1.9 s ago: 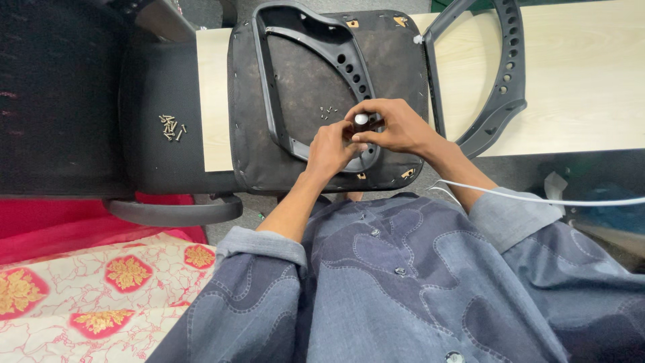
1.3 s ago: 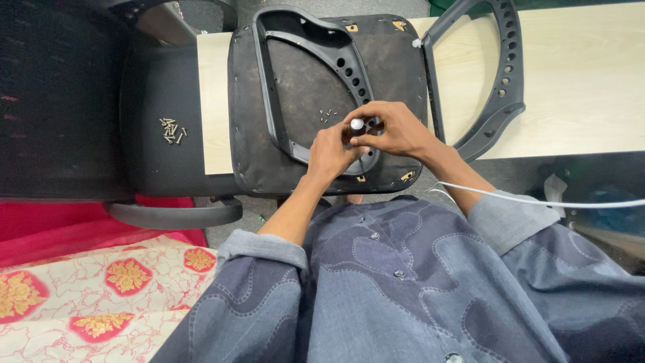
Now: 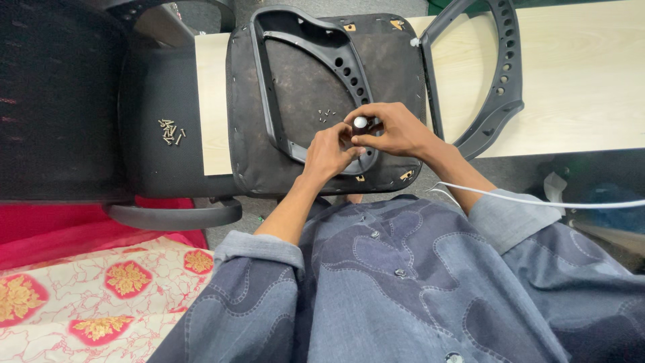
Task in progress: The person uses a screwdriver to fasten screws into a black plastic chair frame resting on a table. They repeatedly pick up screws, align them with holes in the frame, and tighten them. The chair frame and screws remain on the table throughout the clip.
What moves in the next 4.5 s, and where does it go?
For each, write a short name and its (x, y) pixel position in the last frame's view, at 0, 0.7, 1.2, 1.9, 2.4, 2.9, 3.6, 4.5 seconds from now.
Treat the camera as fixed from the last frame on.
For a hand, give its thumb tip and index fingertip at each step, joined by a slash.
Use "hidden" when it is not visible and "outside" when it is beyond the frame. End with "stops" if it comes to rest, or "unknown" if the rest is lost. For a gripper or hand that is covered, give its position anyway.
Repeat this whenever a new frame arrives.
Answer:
red and black screwdriver: (360, 126) (357, 126) (357, 127) (356, 127) (358, 127) (370, 127) (374, 139) (364, 138)
left hand: (362, 152)/(349, 135) (362, 151)/(354, 127) (362, 150)/(355, 138) (363, 153)/(353, 134) (362, 152)/(347, 142) (359, 192)/(350, 158) (364, 178)/(357, 159) (367, 176)/(363, 154)
right hand: (356, 141)/(349, 122) (358, 140)/(351, 118) (359, 141)/(346, 122) (356, 141)/(346, 118) (351, 145)/(349, 123) (358, 146)/(362, 131) (365, 148)/(370, 136) (365, 149)/(359, 138)

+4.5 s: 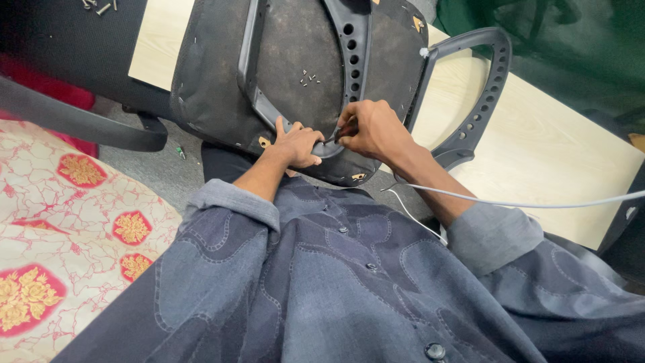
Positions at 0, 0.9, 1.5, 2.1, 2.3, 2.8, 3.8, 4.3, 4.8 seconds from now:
red and black screwdriver: (347, 128) (345, 114) (344, 121) (337, 130) (343, 134) (343, 143) (353, 141) (354, 139) (355, 136)
black plastic armrest frame with holes: (354, 59) (359, 59) (359, 59) (359, 63) (363, 65) (360, 72) (363, 68) stops
right hand: (343, 140)/(342, 126) (335, 117)/(345, 120) (345, 132)/(339, 121) (342, 132)/(338, 132) (349, 137)/(340, 133) (336, 144)/(360, 145) (357, 141)/(357, 123) (352, 130)/(364, 129) (360, 142)/(348, 121)

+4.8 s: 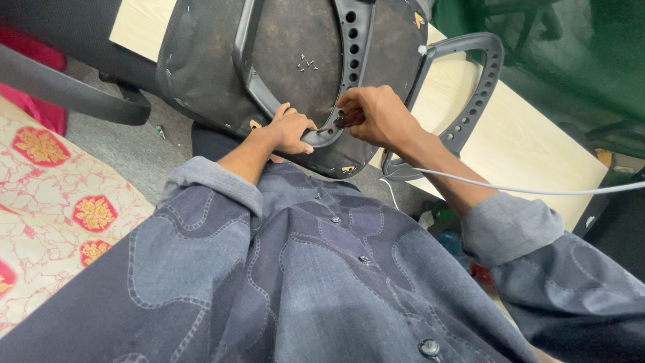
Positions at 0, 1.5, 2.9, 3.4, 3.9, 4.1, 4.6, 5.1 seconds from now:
red and black screwdriver: (345, 121) (351, 125) (364, 135) (364, 138) (363, 137) (362, 139) (369, 138) (371, 139)
black plastic armrest frame with holes: (354, 48) (351, 48) (346, 51) (346, 52) (346, 52) (346, 52) (341, 55) (340, 59)
left hand: (308, 154)/(314, 130) (308, 152)/(312, 126) (309, 134)/(301, 126) (309, 96)/(296, 99) (298, 80)/(295, 72) (296, 81)/(296, 74) (328, 144)/(312, 128) (318, 156)/(302, 145)
right hand: (349, 128)/(339, 104) (360, 131)/(357, 114) (372, 142)/(375, 128) (372, 145)/(374, 130) (370, 145)/(373, 130) (369, 147)/(372, 131) (378, 145)/(381, 133) (377, 146)/(381, 132)

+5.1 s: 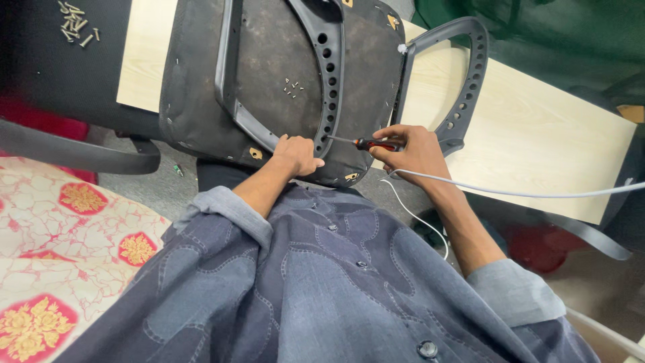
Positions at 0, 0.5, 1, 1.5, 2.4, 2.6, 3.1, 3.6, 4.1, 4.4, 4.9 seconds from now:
red and black screwdriver: (367, 144) (353, 136) (311, 98) (316, 59) (291, 42) (297, 48) (333, 82) (327, 142) (288, 160) (298, 152) (307, 165)
black plastic armrest frame with holes: (331, 68) (303, 95) (285, 106) (289, 106) (283, 116) (277, 123) (261, 126) (246, 129) (223, 102) (210, 101) (210, 103)
left hand: (322, 164)/(306, 155) (282, 173)/(259, 160) (264, 155)/(254, 133) (221, 146)/(175, 147) (217, 161)/(197, 170) (202, 155)/(182, 154) (169, 91)/(151, 61) (217, 116)/(169, 101) (250, 144)/(256, 146) (237, 144)/(242, 145) (288, 150)/(228, 141)
right hand: (373, 150)/(377, 136) (364, 149)/(367, 131) (316, 99)/(310, 114) (311, 72)/(324, 79) (307, 62)/(307, 68) (308, 68)/(304, 74) (317, 98)/(321, 106) (307, 143)/(307, 147) (271, 150)/(275, 158) (294, 156)/(291, 168) (303, 167)/(308, 183)

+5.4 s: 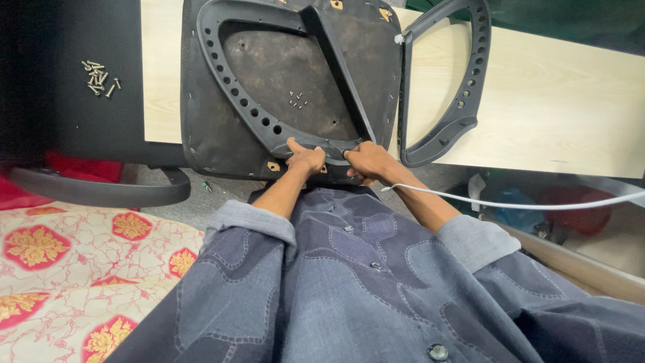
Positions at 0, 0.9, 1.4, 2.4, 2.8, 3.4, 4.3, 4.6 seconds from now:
red and black screwdriver: (350, 152) (338, 149) (334, 148) (341, 152) (333, 149) (348, 146) (315, 116) (318, 109)
black plastic armrest frame with holes: (254, 113) (253, 111) (254, 110) (252, 110) (250, 112) (248, 114) (236, 86) (237, 85)
left hand: (318, 150)/(287, 139) (317, 150)/(286, 143) (319, 147)/(301, 149) (316, 149)/(294, 145) (316, 151)/(297, 144) (309, 158)/(295, 141) (315, 132)/(318, 112) (322, 120)/(322, 108)
right hand: (347, 153)/(353, 171) (340, 163)/(348, 150) (336, 152)/(346, 159) (345, 155)/(347, 166) (346, 161)/(344, 154) (346, 134)/(348, 144) (333, 129)/(319, 113) (320, 121)/(319, 108)

